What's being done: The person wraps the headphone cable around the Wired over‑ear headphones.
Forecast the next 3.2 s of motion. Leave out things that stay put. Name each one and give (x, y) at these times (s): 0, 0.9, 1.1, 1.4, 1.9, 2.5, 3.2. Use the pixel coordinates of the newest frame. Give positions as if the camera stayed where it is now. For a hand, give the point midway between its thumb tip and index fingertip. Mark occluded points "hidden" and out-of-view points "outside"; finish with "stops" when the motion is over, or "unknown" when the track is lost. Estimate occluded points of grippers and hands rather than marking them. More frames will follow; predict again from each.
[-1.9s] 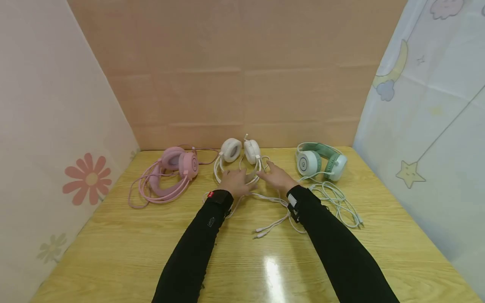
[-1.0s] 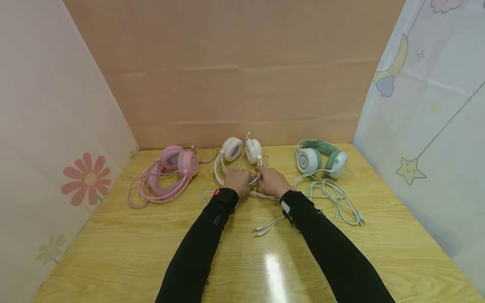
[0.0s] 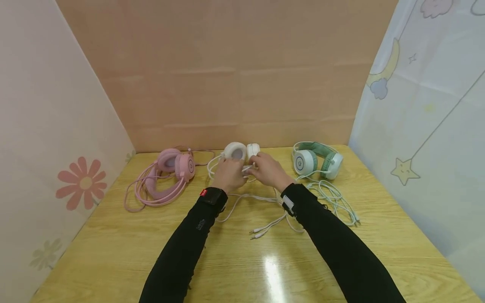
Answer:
white wired over-ear headphones: (241, 157) (245, 163) (245, 162) (248, 160) (253, 158) (255, 157) (256, 154)
left hand: (248, 175) (248, 164) (248, 161) (245, 160) (238, 159) (234, 154) (239, 147)
right hand: (251, 170) (247, 157) (248, 158) (255, 153) (277, 138) (269, 145) (267, 142)

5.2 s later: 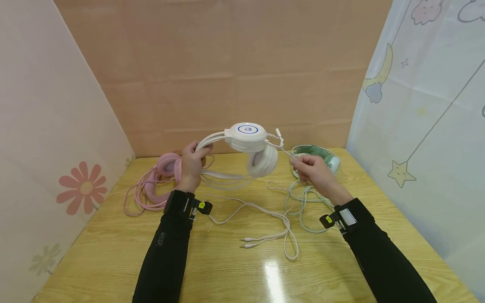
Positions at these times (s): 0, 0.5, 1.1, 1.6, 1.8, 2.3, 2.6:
white wired over-ear headphones: (242, 148) (229, 147) (231, 148) (247, 158) (249, 161) (258, 171) (259, 174)
left hand: (211, 150) (195, 147) (201, 149) (220, 156) (227, 159) (235, 166) (235, 168)
right hand: (298, 167) (312, 185) (308, 188) (269, 188) (258, 178) (263, 161) (271, 161)

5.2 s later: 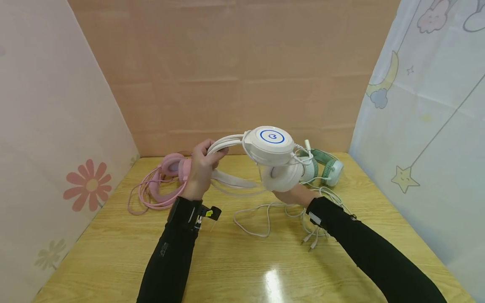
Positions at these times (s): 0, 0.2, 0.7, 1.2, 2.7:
white wired over-ear headphones: hidden (257, 154) (253, 150) (243, 150) (259, 164)

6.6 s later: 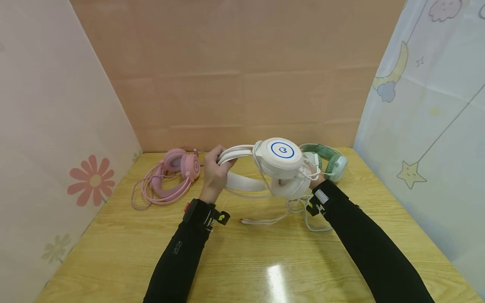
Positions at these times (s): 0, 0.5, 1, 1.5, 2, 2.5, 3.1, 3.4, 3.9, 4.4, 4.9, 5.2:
white wired over-ear headphones: (269, 165) (260, 157) (253, 154) (253, 156) (249, 154) (245, 151) (240, 147) (233, 145) (235, 146) (254, 157) (262, 164) hidden
left hand: (235, 160) (228, 156) (223, 154) (221, 155) (217, 153) (213, 150) (205, 148) (199, 148) (202, 148) (224, 154) (238, 159) unknown
right hand: (287, 162) (284, 179) (277, 192) (278, 201) (285, 201) (290, 204) (304, 200) (312, 198) (307, 203) (295, 191) (286, 171) unknown

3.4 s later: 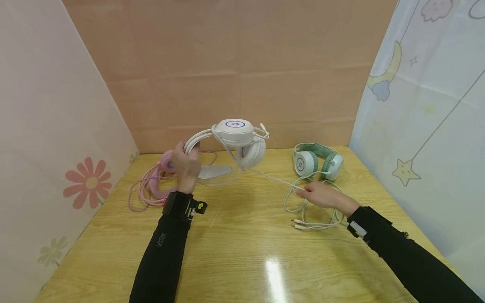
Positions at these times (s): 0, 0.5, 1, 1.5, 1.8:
white wired over-ear headphones: (230, 145) (231, 146) (250, 157) (258, 164) hidden
left hand: (195, 149) (199, 149) (220, 154) (234, 159) unknown
right hand: (309, 197) (303, 202) (291, 190) (282, 170) unknown

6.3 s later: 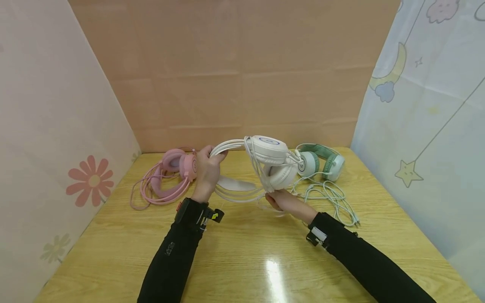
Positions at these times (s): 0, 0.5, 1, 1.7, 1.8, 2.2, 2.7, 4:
white wired over-ear headphones: (259, 162) (250, 157) (243, 151) (237, 149) (237, 149) (239, 150) (237, 150) (255, 155)
left hand: (227, 155) (219, 150) (209, 147) (202, 147) (202, 147) (203, 147) (204, 147) (227, 155)

